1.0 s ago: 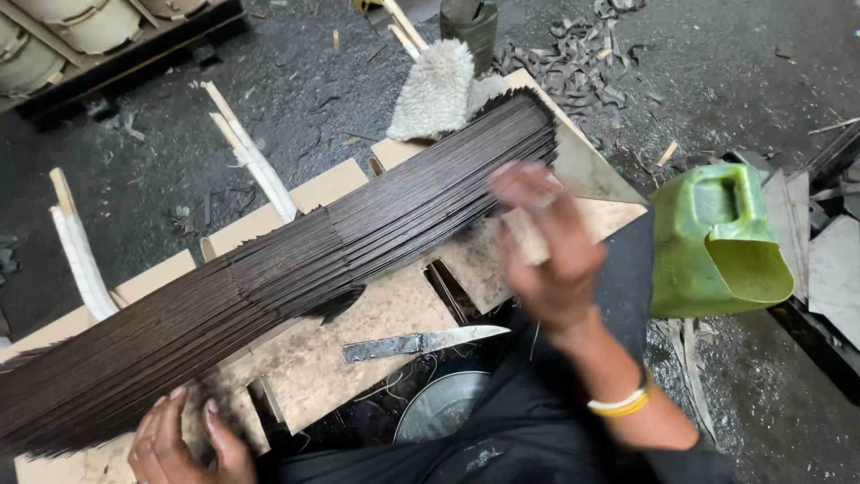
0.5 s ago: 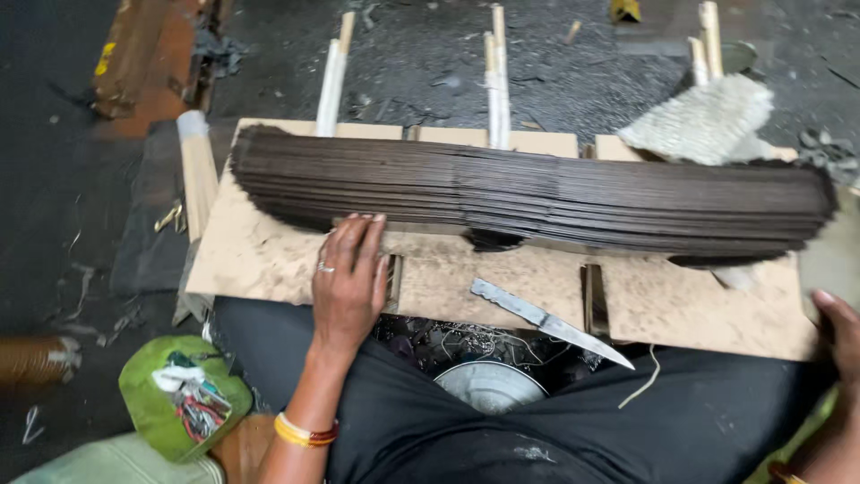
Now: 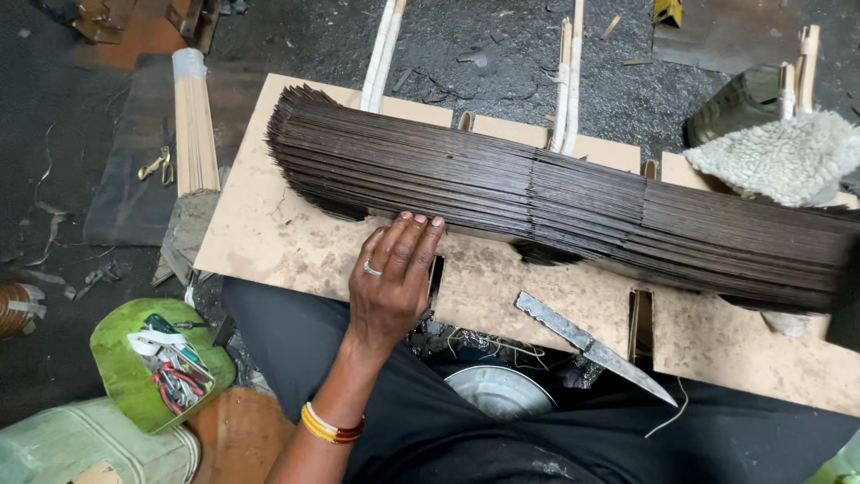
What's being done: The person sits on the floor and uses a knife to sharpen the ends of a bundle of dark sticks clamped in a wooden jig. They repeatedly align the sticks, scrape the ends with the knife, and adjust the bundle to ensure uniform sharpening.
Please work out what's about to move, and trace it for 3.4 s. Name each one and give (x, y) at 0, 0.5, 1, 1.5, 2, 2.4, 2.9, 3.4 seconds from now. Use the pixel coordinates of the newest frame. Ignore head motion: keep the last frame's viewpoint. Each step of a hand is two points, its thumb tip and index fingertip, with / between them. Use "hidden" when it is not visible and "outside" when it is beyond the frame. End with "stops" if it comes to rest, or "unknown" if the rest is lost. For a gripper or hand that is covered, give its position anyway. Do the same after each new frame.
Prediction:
thin dark metal sheet with angled ends: (779, 275) (716, 237) (609, 259) (549, 202) (418, 171) (394, 201) hidden hidden
right hand: (778, 317)/(815, 287) (766, 265)/(780, 246) (643, 303)/(649, 263) (660, 254)/(668, 235) (539, 209)/(528, 189) (517, 224)/(498, 205) (497, 249)/(477, 214) (509, 280)/(493, 245)

